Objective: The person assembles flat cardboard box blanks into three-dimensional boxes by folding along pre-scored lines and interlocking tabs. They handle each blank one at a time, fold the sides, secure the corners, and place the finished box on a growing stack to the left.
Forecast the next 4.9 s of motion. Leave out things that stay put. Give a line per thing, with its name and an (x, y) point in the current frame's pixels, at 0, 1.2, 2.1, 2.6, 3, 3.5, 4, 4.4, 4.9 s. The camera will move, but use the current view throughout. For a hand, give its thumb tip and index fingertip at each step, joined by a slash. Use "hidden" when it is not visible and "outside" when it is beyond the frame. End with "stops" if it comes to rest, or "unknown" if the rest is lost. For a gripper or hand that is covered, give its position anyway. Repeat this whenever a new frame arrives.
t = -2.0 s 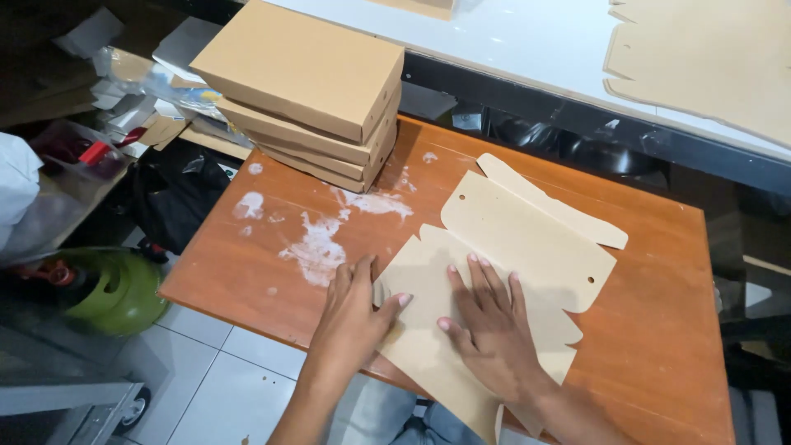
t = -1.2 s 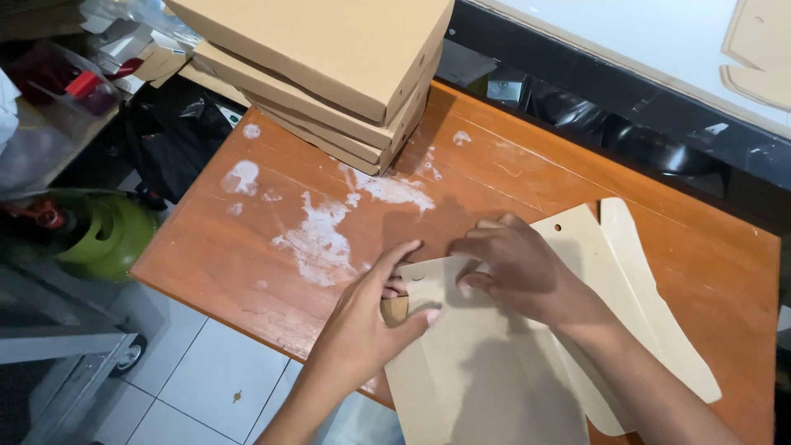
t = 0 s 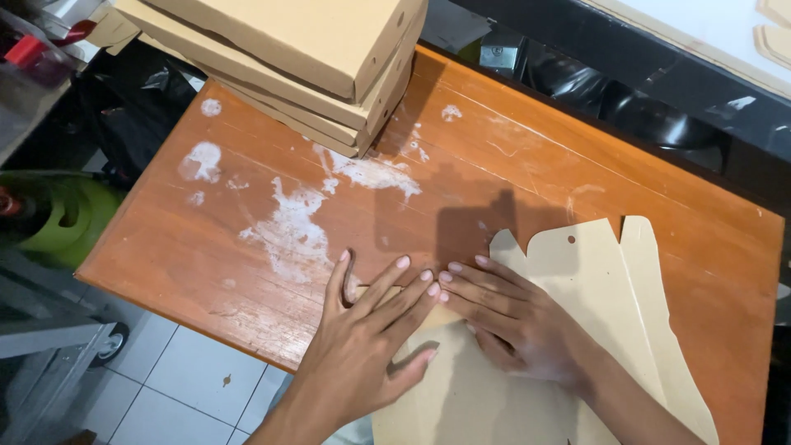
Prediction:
brown cardboard box blank: (531, 365) (544, 345) (546, 386) (572, 412) (549, 383) (523, 377) (528, 329) (511, 321) (515, 333)
left hand: (437, 348)/(439, 291) (459, 339)/(454, 279) (431, 334)/(429, 295) (478, 345)/(412, 340) (441, 322)/(402, 344) (434, 293)/(404, 315) (395, 292)/(389, 303) (417, 280)/(426, 220) (448, 322)/(444, 262)
right hand: (464, 320)/(439, 294) (451, 347)/(463, 289) (458, 348)/(472, 309) (464, 350)/(461, 344) (465, 312)/(464, 321) (461, 296)/(469, 292) (468, 270)/(473, 273) (484, 231)/(456, 220) (489, 263)/(467, 246)

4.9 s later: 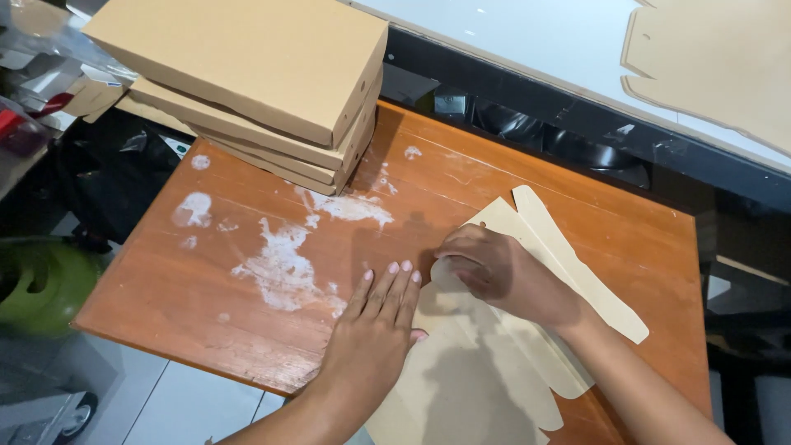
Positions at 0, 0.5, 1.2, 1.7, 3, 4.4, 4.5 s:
brown cardboard box blank: (484, 331) (488, 332) (494, 348) (495, 348) (503, 352) (510, 359) (509, 359)
left hand: (426, 332)/(417, 277) (425, 332)/(414, 275) (419, 333)/(426, 280) (417, 333)/(425, 280) (428, 318)/(464, 287) (459, 341)/(470, 305) (458, 342)/(470, 307)
right hand: (454, 271)/(434, 258) (457, 287)/(453, 278) (462, 279)/(447, 276) (474, 278)/(452, 279) (485, 307)/(480, 302) (477, 305)/(476, 288) (478, 306)/(472, 286)

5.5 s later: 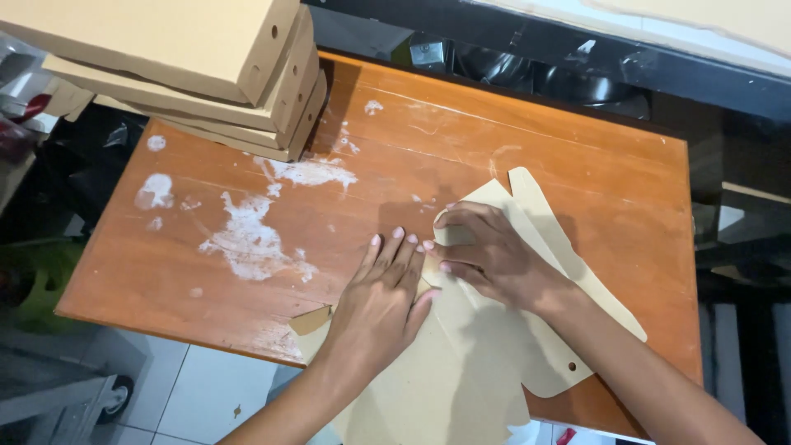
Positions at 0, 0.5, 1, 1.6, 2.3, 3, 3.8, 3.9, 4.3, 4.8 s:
brown cardboard box blank: (470, 328) (457, 321) (450, 285) (458, 262) (458, 270) (464, 261) (472, 268) (472, 266) (481, 268) (482, 273)
left hand: (436, 294)/(421, 245) (426, 288)/(419, 239) (417, 257)/(418, 214) (365, 377)/(374, 360) (406, 380)/(395, 365) (368, 367)/(404, 324) (389, 350)/(416, 313) (401, 380)/(422, 341) (417, 410)/(415, 347) (444, 423)/(434, 340)
right hand: (444, 270)/(427, 254) (513, 379)/(491, 326) (468, 432)/(478, 378) (423, 413)/(423, 366) (419, 372)/(430, 350) (462, 342)/(454, 324) (409, 405)/(415, 351) (416, 396)/(416, 351) (443, 378)/(446, 338) (424, 388)/(438, 339)

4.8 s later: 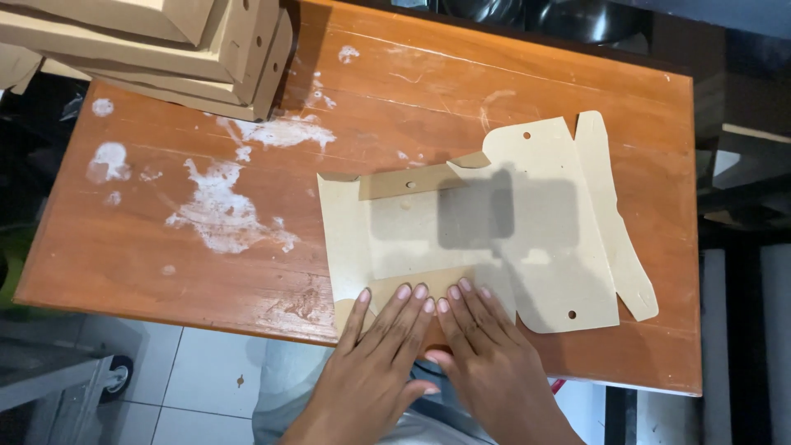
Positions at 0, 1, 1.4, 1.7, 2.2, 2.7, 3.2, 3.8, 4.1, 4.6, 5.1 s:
brown cardboard box blank: (480, 232) (488, 237) (490, 248) (477, 243) (462, 247) (467, 244) (465, 233) (465, 227) (470, 229) stops
left hand: (445, 386)/(431, 305) (454, 340)/(455, 278) (440, 307)/(449, 271) (437, 310)/(447, 271) (433, 320)/(453, 266) (456, 316)/(439, 319) (460, 283)/(461, 303) (462, 294)/(463, 298) (467, 289)/(469, 293) (471, 284)/(472, 285) (450, 298)/(477, 288)
right hand: (424, 353)/(436, 303) (479, 372)/(499, 282) (465, 371)/(495, 299) (456, 363)/(482, 314) (463, 352)/(474, 323) (476, 327)/(473, 314) (502, 310)/(478, 307) (488, 322)/(505, 295) (488, 311)/(506, 287) (478, 335)/(477, 313) (489, 341)/(474, 312)

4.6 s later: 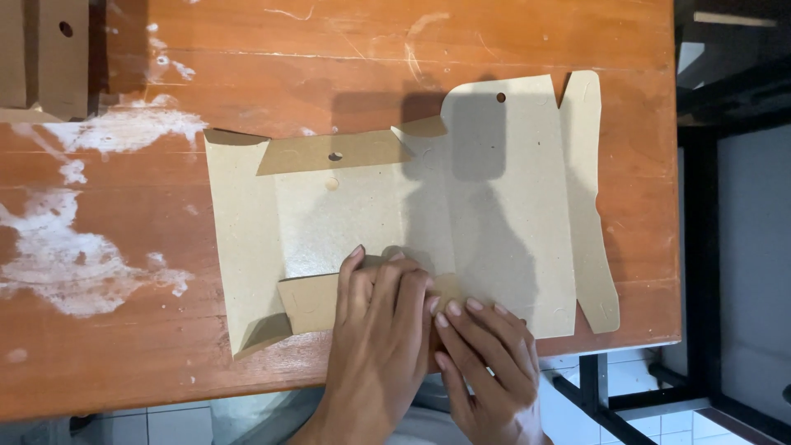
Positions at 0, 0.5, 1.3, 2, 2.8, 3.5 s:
brown cardboard box blank: (418, 216) (419, 225) (398, 239) (389, 250) (367, 226) (350, 245)
left hand: (427, 294)/(429, 293) (404, 312)/(435, 297) (419, 330)/(423, 269) (374, 353)/(427, 275) (366, 160)/(349, 107) (339, 171)/(340, 121)
right hand: (445, 349)/(440, 321) (458, 353)/(436, 322) (456, 349)/(455, 338) (419, 339)/(445, 227) (373, 320)/(396, 195) (408, 176)/(422, 118)

